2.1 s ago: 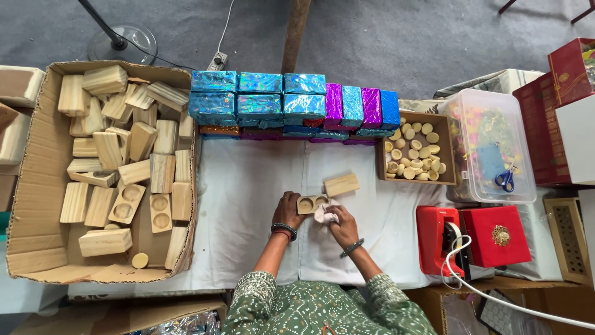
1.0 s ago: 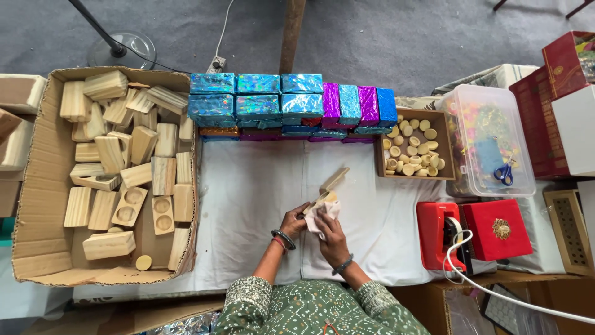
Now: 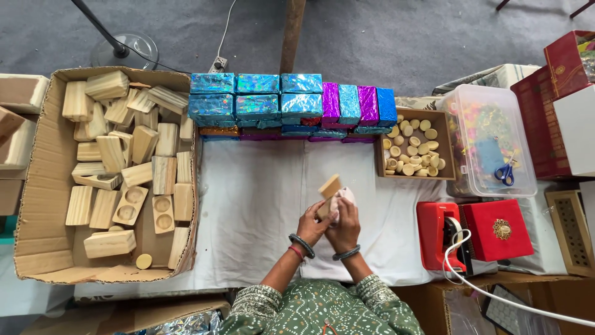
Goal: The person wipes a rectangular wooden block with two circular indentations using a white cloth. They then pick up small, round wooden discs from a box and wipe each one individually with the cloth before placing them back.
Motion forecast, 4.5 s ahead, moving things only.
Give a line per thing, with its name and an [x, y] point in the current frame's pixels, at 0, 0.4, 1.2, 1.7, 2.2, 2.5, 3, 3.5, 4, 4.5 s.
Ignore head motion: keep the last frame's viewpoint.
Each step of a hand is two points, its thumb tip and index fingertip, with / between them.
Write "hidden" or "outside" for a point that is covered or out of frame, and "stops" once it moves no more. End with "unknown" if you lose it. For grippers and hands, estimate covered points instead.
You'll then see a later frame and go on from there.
wooden two-hole block with swivel lid: [327, 200] [316, 205] [326, 213] [329, 223] [317, 213] [308, 240] [315, 211] [299, 208] [304, 200] [310, 209]
white cloth: [341, 202] [338, 207] [348, 208] [350, 206] [355, 214] [323, 210] [347, 201] [328, 227] [310, 239] [309, 241]
left hand: [335, 213]/[325, 201] [314, 206]/[317, 204] [322, 229]/[325, 212] [325, 237]/[325, 208] [323, 226]/[302, 189] [321, 222]/[306, 190] [318, 226]/[300, 187] [289, 198]/[301, 192] [293, 201]/[306, 194] [301, 203]/[314, 201]
right hand: [327, 214]/[338, 198] [326, 219]/[339, 197] [346, 208]/[343, 200] [342, 210]/[340, 200] [350, 213]/[351, 209] [325, 223]/[325, 211] [342, 205]/[345, 192] [326, 237]/[325, 224] [310, 248]/[306, 227] [308, 247]/[304, 235]

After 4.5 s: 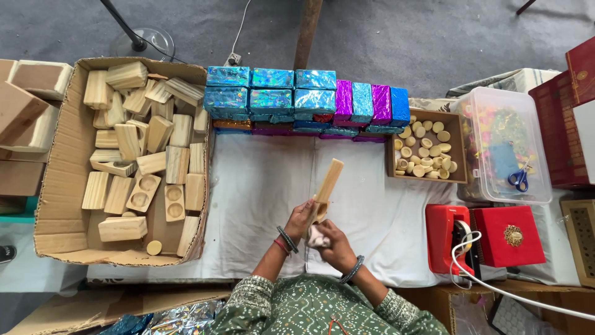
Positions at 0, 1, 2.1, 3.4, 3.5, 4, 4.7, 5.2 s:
wooden two-hole block with swivel lid: [320, 207] [304, 216] [304, 221] [308, 197] [306, 195] [316, 190] stops
white cloth: [318, 237] [333, 221] [317, 237] [324, 208] [316, 206] [345, 196] [367, 221] [367, 221]
left hand: [311, 200]/[323, 199] [291, 201]/[308, 200] [290, 201]/[308, 206] [290, 200]/[273, 180] [287, 195]/[265, 177] [283, 211]/[267, 196] [302, 253]/[304, 258] [299, 249]/[303, 255]
right hand: [316, 243]/[313, 232] [333, 222]/[328, 212] [320, 248]/[311, 233] [322, 215]/[329, 197] [316, 215]/[323, 193] [339, 205]/[342, 184] [387, 192]/[386, 187] [412, 168]/[412, 160]

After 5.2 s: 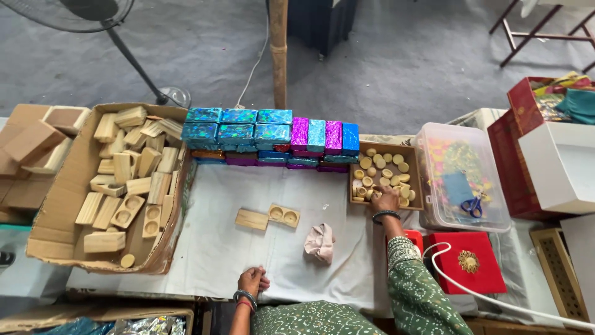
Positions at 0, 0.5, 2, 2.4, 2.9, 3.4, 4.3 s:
white cloth: [319, 243] [319, 243] [319, 243] [310, 236] [289, 231] [286, 242] [285, 232]
left hand: [262, 265]/[266, 271] [263, 260]/[267, 269] [274, 225]/[293, 230] [266, 231]/[278, 233] [276, 233]/[286, 237] [286, 243]/[290, 248] [280, 234]/[288, 234]
right hand: [372, 194]/[373, 187] [359, 198]/[368, 188] [286, 239]/[286, 225] [309, 233]/[317, 215] [289, 239]/[284, 222] [286, 249]/[283, 234] [285, 238]/[281, 222]

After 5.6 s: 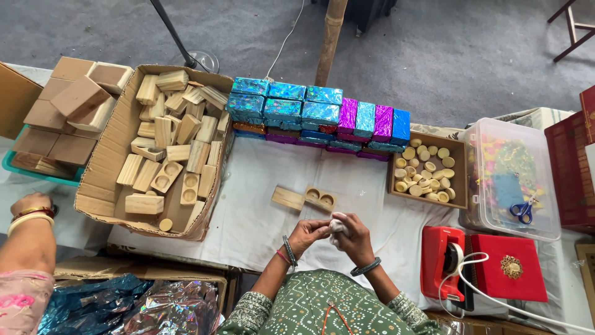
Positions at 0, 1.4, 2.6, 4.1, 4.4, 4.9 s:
white cloth: [337, 228] [324, 230] [334, 224] [335, 235] stops
left hand: [327, 227]/[334, 222] [319, 218]/[322, 211] [324, 223]/[327, 223] [326, 223]/[327, 211] [329, 227]/[333, 215] [328, 226]/[326, 218]
right hand: [337, 231]/[335, 214] [325, 236]/[323, 220] [335, 227]/[335, 216] [335, 221]/[332, 212] [336, 218]/[328, 212] [332, 223]/[334, 218]

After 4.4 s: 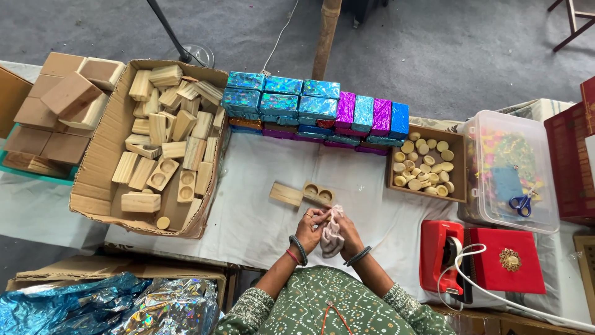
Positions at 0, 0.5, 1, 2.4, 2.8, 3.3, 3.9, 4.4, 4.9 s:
white cloth: [332, 233] [335, 233] [330, 227] [335, 232] [335, 228] [338, 226] [327, 233] [349, 227] [359, 227]
small round wooden disc: hidden hidden hidden [330, 217] [328, 218] [316, 210] [321, 215] [308, 208] [314, 191]
left hand: [328, 223]/[332, 211] [327, 222]/[325, 214] [323, 216]/[324, 217] [324, 218]/[329, 213] [324, 219]/[327, 217] [311, 212]/[315, 211] [319, 222]/[321, 208] [308, 209]/[307, 201] [312, 191]/[312, 185]
right hand: [335, 214]/[327, 208] [330, 219]/[333, 214] [332, 225]/[333, 204] [330, 225]/[332, 212] [329, 224]/[332, 211] [334, 219]/[341, 206] [323, 224]/[322, 212] [345, 221]/[350, 214] [359, 234]/[369, 216]

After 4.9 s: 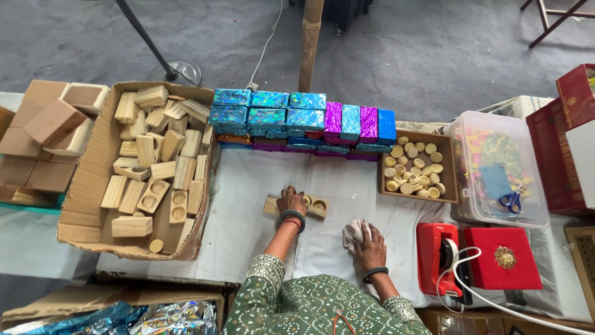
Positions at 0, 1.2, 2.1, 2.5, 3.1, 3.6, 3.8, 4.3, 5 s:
white cloth: [353, 234] [360, 220] [368, 221] [368, 221] [362, 217] [358, 224] [355, 221] [344, 238] [344, 229]
small round wooden disc: hidden hidden hidden [421, 187] [331, 227] [328, 225] [329, 225] [335, 229] [333, 222]
left hand: [304, 201]/[303, 195] [308, 225]/[306, 220] [311, 238]/[312, 244] [318, 235]/[320, 238] [323, 222]/[331, 225] [320, 221]/[328, 223] [323, 221]/[329, 224] [336, 233]/[338, 230] [329, 222]/[334, 215]
right hand: [354, 241]/[362, 222] [364, 226]/[370, 209] [417, 186]/[424, 183] [410, 189]/[416, 183] [365, 214]/[367, 206] [359, 229]/[357, 216] [358, 225]/[357, 214] [338, 232]/[336, 223] [344, 229]/[346, 217]

